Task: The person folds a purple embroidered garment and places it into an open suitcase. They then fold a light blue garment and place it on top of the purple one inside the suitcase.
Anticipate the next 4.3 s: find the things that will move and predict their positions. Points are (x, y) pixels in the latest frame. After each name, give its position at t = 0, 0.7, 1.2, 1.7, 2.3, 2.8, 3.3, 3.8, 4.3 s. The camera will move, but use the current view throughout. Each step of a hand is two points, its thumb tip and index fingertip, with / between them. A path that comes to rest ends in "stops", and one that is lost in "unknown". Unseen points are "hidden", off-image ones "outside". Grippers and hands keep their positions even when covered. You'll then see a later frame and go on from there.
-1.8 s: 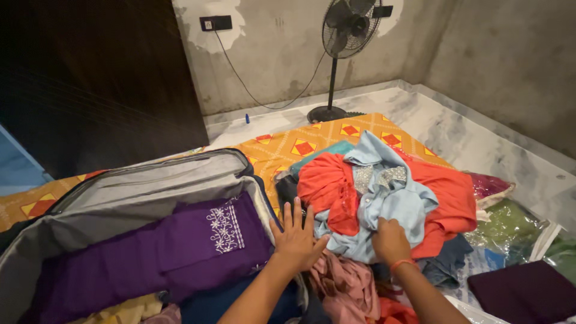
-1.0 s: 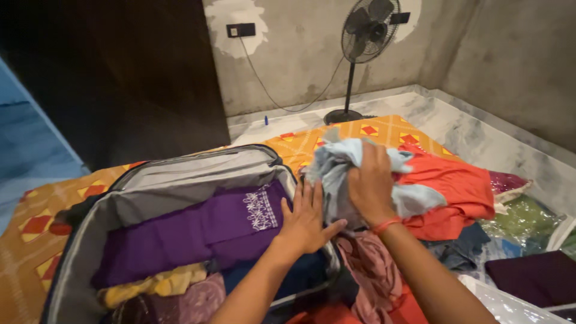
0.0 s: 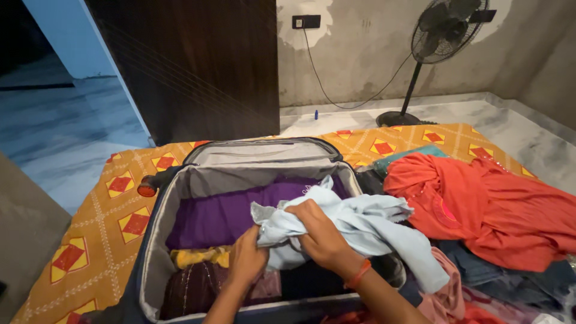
light blue garment: (347, 225) (307, 228) (306, 236) (309, 247) (329, 244) (339, 256) (333, 257) (332, 253) (323, 258)
left hand: (265, 244)/(263, 222) (210, 224)/(207, 222) (217, 241)/(217, 235) (226, 248)/(222, 253) (247, 280)/(246, 248) (248, 254)/(248, 265) (248, 274)/(245, 271) (256, 267)/(262, 258) (237, 243)/(232, 240)
right hand: (304, 234)/(288, 210) (316, 275)/(321, 232) (356, 244)/(351, 223) (305, 244)/(315, 220) (297, 268)/(290, 264) (287, 250)/(301, 233) (302, 273)/(309, 260) (290, 246)/(280, 234) (285, 249)/(294, 239)

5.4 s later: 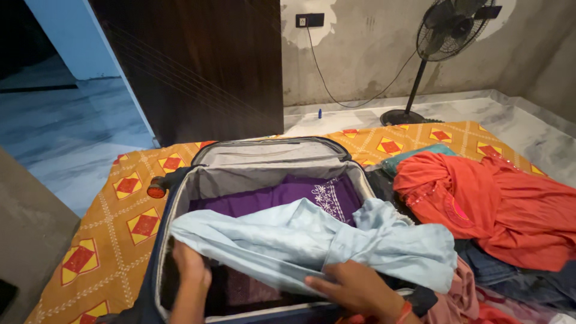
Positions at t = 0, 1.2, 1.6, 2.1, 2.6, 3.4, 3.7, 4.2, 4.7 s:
light blue garment: (315, 241) (300, 243) (286, 223) (276, 157) (287, 190) (298, 215) (304, 230) (313, 239) (306, 237)
left hand: (179, 229)/(191, 224) (172, 226)/(191, 216) (178, 214)/(196, 205) (181, 133)/(204, 124) (195, 176)/(214, 165) (180, 229)/(196, 219) (178, 233)/(193, 233) (217, 256)/(212, 253) (226, 228)/(211, 223)
right hand: (310, 282)/(330, 287) (378, 245)/(380, 232) (369, 194)/(373, 191) (364, 118)/(356, 120) (371, 161)/(377, 151) (421, 208)/(423, 196) (420, 238)/(411, 227) (432, 274)/(420, 255) (349, 212)/(351, 206)

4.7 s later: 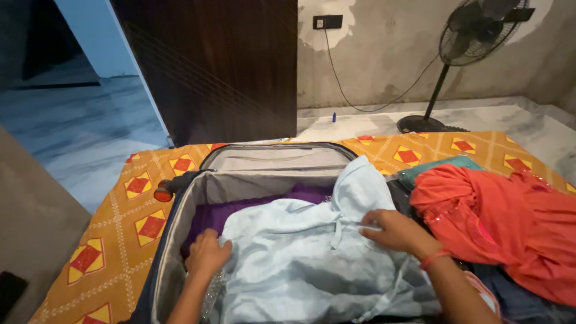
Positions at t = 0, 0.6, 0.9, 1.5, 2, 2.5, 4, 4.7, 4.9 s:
light blue garment: (315, 257) (314, 242) (314, 245) (317, 230) (325, 239) (315, 236) (304, 230) (316, 231) (320, 233)
left hand: (230, 242)/(215, 235) (266, 210)/(248, 204) (271, 228)/(265, 224) (216, 170)/(221, 180) (209, 188)/(215, 196) (238, 201)/(239, 208) (252, 210)/(245, 217) (243, 205)/(245, 200) (243, 210)/(245, 208)
right hand: (364, 234)/(366, 226) (341, 206)/(327, 187) (352, 207)/(349, 202) (373, 191)/(377, 182) (398, 173)/(398, 166) (323, 182)/(326, 176) (254, 139)/(251, 140) (262, 228)/(256, 231) (270, 231)/(262, 232)

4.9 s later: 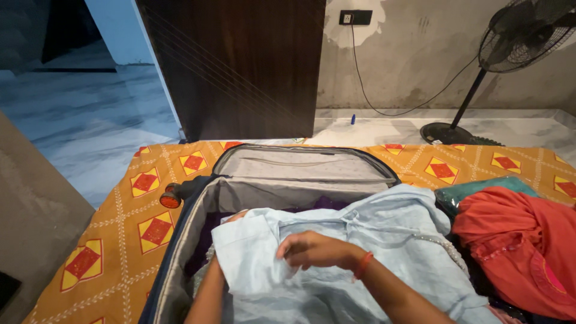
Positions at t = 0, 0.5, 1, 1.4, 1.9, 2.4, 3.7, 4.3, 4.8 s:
light blue garment: (351, 265) (338, 259) (343, 258) (346, 254) (348, 241) (345, 259) (341, 289) (356, 298) (354, 294)
left hand: (259, 227)/(261, 224) (240, 223)/(240, 218) (243, 218)/(243, 213) (249, 204)/(249, 200) (255, 184)/(256, 181) (246, 215)/(249, 215) (230, 260)/(229, 270) (245, 311)/(242, 312) (233, 295)/(237, 292)
right hand: (293, 262)/(283, 261) (401, 199)/(398, 182) (421, 203)/(412, 190) (432, 182)/(433, 180) (440, 155)/(441, 155) (445, 182)/(448, 179) (454, 259)/(464, 255) outside outside

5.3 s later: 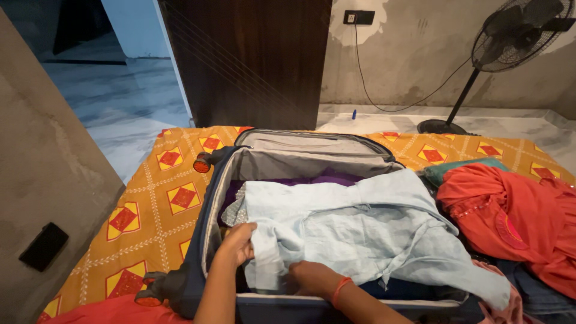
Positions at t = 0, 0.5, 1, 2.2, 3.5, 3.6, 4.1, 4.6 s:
light blue garment: (351, 232) (351, 232) (353, 231) (352, 229) (349, 218) (350, 217) (347, 222) (343, 220)
left hand: (255, 224)/(263, 226) (254, 223)/(261, 226) (253, 224)/(257, 228) (277, 243)/(270, 221) (279, 187)/(271, 186) (280, 185)/(273, 184) (252, 199)/(239, 181) (240, 211)/(238, 210)
right hand: (292, 297)/(291, 287) (293, 290)/(297, 280) (301, 246)/(300, 244) (327, 203)/(323, 203) (395, 184)/(397, 181) (395, 184)/(399, 179) (388, 187)/(406, 169) (366, 189)/(376, 173)

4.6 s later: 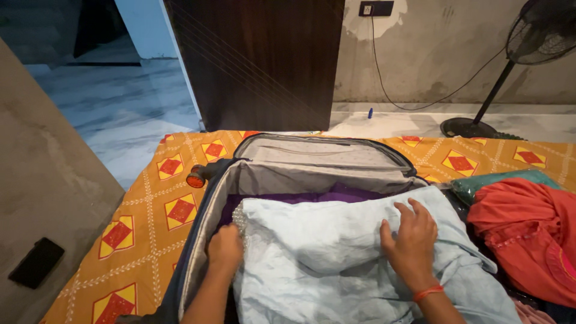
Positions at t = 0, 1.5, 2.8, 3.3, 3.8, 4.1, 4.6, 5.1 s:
light blue garment: (356, 257) (370, 272) (370, 270) (373, 261) (374, 274) (375, 278) (371, 274) (375, 259)
left hand: (236, 237)/(235, 235) (268, 308)/(255, 307) (270, 274)/(257, 236) (271, 269)/(259, 238) (260, 260)/(242, 234) (252, 270)/(256, 271) (265, 309)/(256, 279) (251, 249)/(250, 257)
right hand: (384, 223)/(397, 203) outside outside/(312, 310) (311, 313)/(317, 313) (313, 309)/(311, 297) (346, 260)/(337, 265) (332, 191)/(321, 194) (288, 157)/(280, 156)

